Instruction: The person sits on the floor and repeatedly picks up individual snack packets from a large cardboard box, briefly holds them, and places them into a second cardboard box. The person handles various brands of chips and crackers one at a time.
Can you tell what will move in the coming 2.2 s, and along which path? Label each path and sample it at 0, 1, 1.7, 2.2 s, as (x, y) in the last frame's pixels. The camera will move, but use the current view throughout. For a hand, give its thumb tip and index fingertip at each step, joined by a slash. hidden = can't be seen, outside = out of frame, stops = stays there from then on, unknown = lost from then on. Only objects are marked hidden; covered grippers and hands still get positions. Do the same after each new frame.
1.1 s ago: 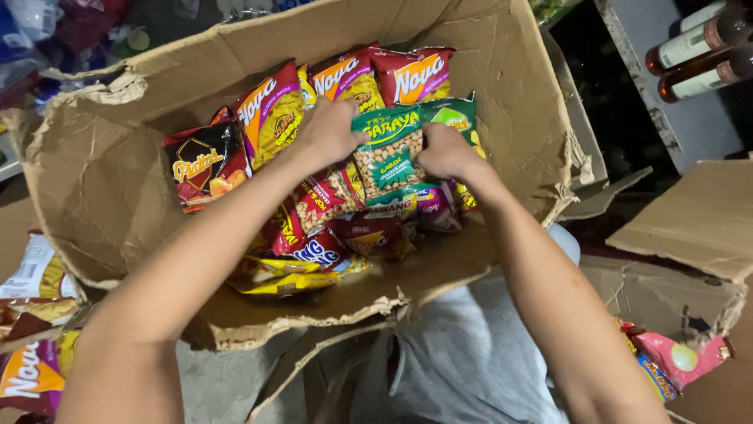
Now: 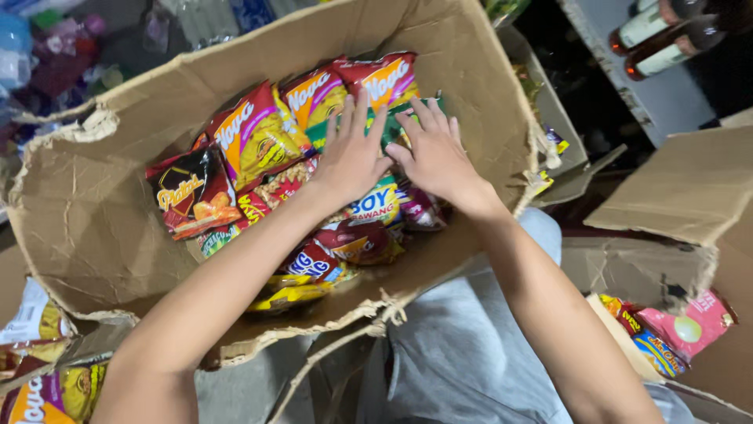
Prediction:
green Nagaraya garlic nut packet: (379, 130) (422, 142) stops
yellow Pillows snack packet: hidden outside (635, 318) (621, 314)
left hand: (388, 164)/(382, 106) (747, 348)/outside (607, 299)/(616, 289) (662, 296)/(661, 270)
right hand: (395, 150)/(403, 115) outside (645, 326)/(669, 343) (632, 309)/(635, 305)

